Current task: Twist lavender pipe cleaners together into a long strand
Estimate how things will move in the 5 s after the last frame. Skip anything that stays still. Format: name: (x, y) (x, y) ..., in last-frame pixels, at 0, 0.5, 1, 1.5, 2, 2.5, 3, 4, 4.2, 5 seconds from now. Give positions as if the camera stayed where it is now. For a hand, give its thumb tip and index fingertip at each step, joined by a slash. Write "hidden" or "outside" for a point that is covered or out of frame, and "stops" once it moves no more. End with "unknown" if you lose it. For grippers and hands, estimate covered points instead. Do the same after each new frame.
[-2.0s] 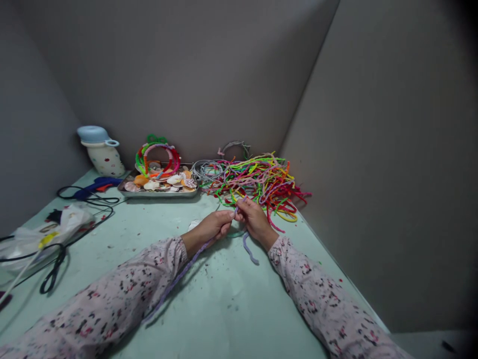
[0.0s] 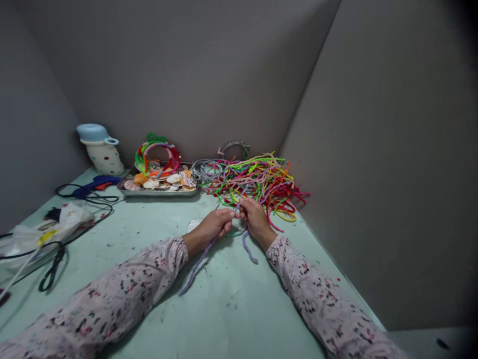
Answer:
long lavender pipe cleaner: (214, 239) (221, 232) (232, 220) (236, 215) (239, 210) (243, 208) (248, 205) (255, 200) (256, 199) (261, 199)
right hand: (241, 199)/(242, 207) (246, 196)/(246, 204) (252, 194)/(253, 200) (244, 196)/(240, 201) (248, 194)/(245, 199) (258, 190)/(256, 196) (266, 187)/(262, 194) (267, 188)/(261, 194) (267, 189)/(263, 194) (254, 194)/(247, 196)

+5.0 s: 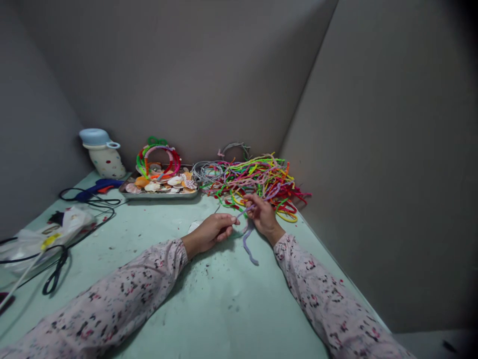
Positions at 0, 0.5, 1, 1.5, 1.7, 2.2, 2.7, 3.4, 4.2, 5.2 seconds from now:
long lavender pipe cleaner: (261, 199) (261, 199) (264, 196) (264, 196) (264, 196) (262, 196) (265, 197) (274, 211) (295, 248) (295, 234)
thin pale green headband: (237, 236) (237, 236) (237, 236) (237, 236) (237, 236) (237, 236) (237, 236) (218, 229) (225, 213) (227, 198)
left hand: (237, 220)/(238, 225) (233, 212)/(237, 221) (232, 211)/(235, 222) (230, 206)/(233, 214) (230, 207)/(234, 213) (231, 209)/(234, 215) (232, 208)/(233, 216) (215, 200)/(215, 204) (216, 201)/(215, 203) (232, 211)/(231, 206)
right hand: (254, 195)/(248, 197) (240, 206)/(236, 209) (243, 201)/(240, 205) (243, 199)/(240, 204) (242, 198)/(240, 204) (239, 203)/(235, 204) (238, 203)/(237, 209) (227, 231)/(223, 233) (229, 217)/(229, 216) (238, 206)/(237, 208)

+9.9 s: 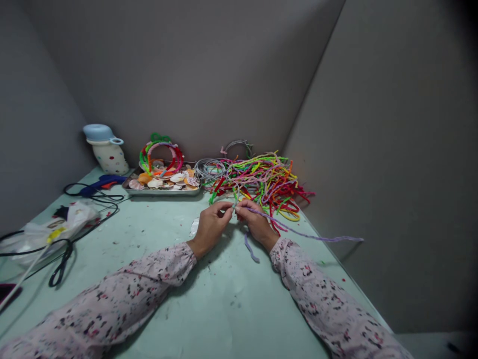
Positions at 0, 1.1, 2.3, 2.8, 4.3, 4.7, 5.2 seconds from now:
long lavender pipe cleaner: (296, 232) (293, 227) (286, 214) (281, 233) (287, 241) (294, 216) (287, 164)

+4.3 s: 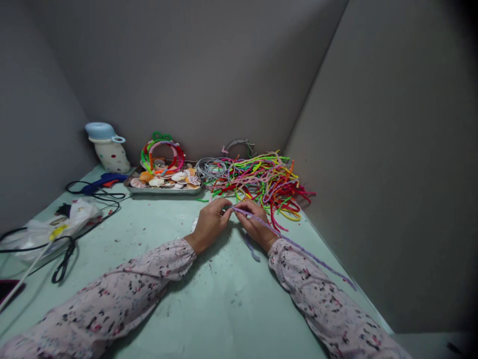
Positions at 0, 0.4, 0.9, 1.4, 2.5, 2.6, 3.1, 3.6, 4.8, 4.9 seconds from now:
long lavender pipe cleaner: (288, 240) (295, 216) (289, 163) (259, 177) (240, 177) (240, 177) (237, 181) (217, 180) (206, 185) (206, 185)
thin pale green headband: hidden hidden hidden hidden hidden hidden hidden (235, 192) (225, 190) (224, 190)

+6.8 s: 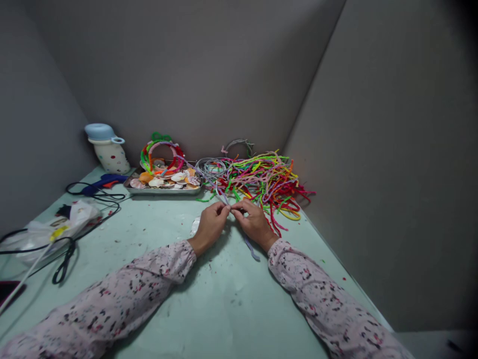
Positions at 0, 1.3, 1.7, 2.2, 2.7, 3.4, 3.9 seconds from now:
long lavender pipe cleaner: (203, 182) (213, 190) (216, 191) (222, 192) (228, 189) stops

